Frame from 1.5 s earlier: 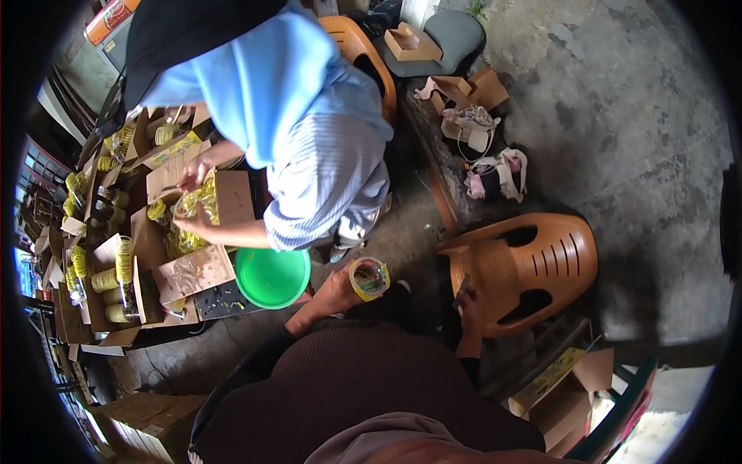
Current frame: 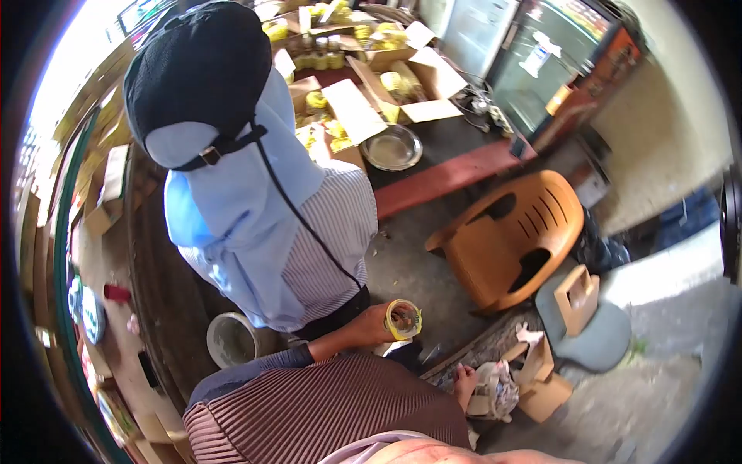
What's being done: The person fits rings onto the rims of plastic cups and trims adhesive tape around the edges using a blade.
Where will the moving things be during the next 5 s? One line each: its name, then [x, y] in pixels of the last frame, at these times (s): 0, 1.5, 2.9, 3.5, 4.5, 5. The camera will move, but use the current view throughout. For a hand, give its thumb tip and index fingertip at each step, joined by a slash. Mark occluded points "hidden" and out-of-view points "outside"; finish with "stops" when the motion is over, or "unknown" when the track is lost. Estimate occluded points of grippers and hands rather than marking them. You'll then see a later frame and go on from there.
clear plastic cup with yellow rim: [402, 320] [400, 183] [328, 125] [332, 125] [329, 132] [334, 128]
small flat metal blade: hidden [465, 193] [345, 103] [341, 107] [345, 109] [353, 102]
left hand: [406, 335]/[408, 305] [417, 188]/[397, 168] [333, 130]/[321, 120] [340, 126]/[330, 122] [338, 132]/[326, 130] [340, 134]/[327, 125]
right hand: [460, 361]/[461, 364] [460, 195]/[461, 196] [356, 117]/[353, 112] [352, 122]/[348, 117] [350, 122]/[349, 121] [361, 118]/[360, 113]

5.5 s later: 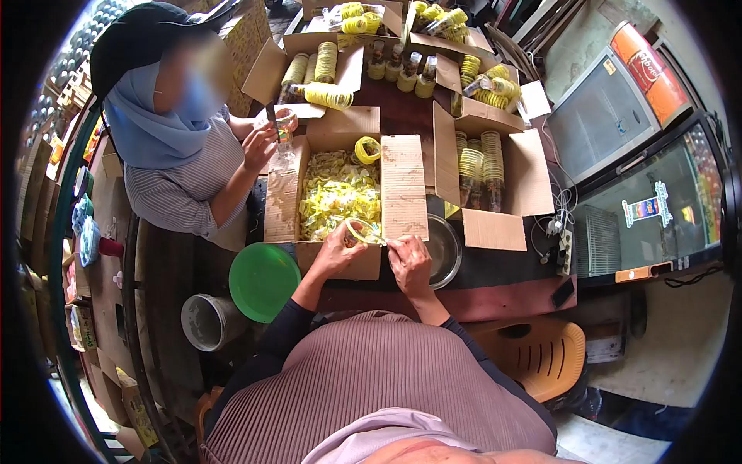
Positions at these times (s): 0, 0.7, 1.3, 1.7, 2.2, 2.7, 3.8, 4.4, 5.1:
clear plastic cup with yellow rim: [361, 233] [360, 238] [353, 240] [366, 249] [362, 260] [350, 273] [390, 276] [407, 266] [398, 250]
small flat metal blade: [381, 240] [400, 231] [468, 284] [465, 284] [458, 284] [458, 284] [464, 276] [461, 272] [473, 271]
left hand: [365, 242]/[358, 225] [363, 249]/[361, 227] [356, 251]/[354, 227] [366, 260]/[365, 234] [367, 273]/[363, 253] [357, 290]/[361, 267] [408, 285]/[394, 266] [418, 277]/[407, 248] [415, 258]/[395, 232]
right hand: [391, 247]/[391, 239] [403, 236]/[406, 233] [467, 284]/[472, 278] [429, 255]/[437, 247] [380, 240]/[381, 239] [385, 204]/[387, 206] [455, 285]/[460, 281] [459, 278]/[457, 277] [465, 280]/[468, 275]

